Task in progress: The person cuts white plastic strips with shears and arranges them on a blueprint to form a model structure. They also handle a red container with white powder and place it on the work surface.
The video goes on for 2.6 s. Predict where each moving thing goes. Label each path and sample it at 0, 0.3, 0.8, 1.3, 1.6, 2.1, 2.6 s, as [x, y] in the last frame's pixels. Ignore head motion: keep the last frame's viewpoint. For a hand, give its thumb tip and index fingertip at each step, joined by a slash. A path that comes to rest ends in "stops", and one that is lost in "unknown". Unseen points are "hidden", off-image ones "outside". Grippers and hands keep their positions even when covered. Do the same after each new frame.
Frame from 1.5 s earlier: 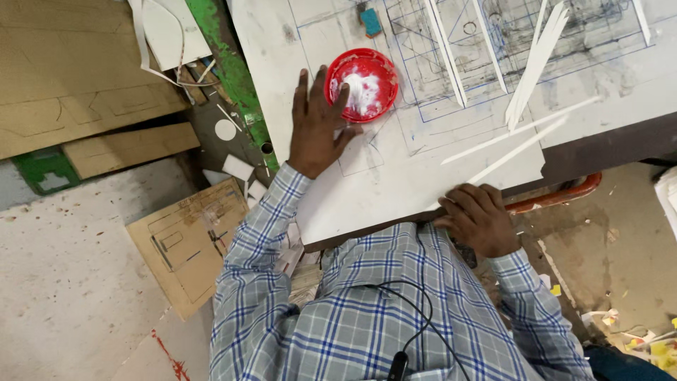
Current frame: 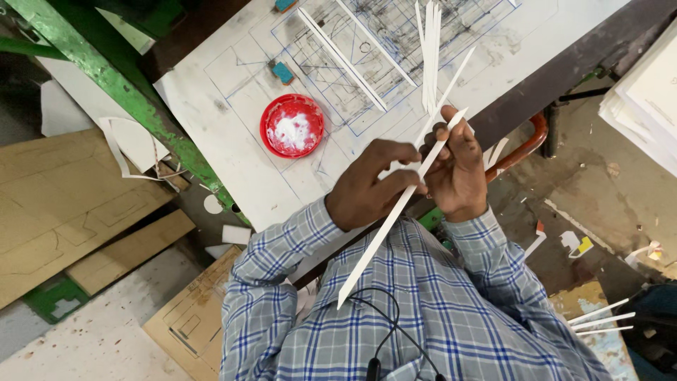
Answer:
long white plastic strip with angled ends: [402, 206] [430, 173] [486, 145] [486, 151] [492, 184] [417, 186] [441, 133]
left hand: [420, 196]/[417, 181] [399, 223]/[398, 209] [399, 177]/[379, 162] [390, 174]/[366, 164] [402, 185]/[376, 153] [421, 199]/[416, 185] [386, 205]/[383, 204]
right hand: [463, 128]/[447, 114] [501, 107]/[485, 95] [455, 152]/[447, 139] [447, 163]/[446, 155] [454, 134]/[461, 139] [442, 134]/[446, 139] [483, 98]/[474, 98]

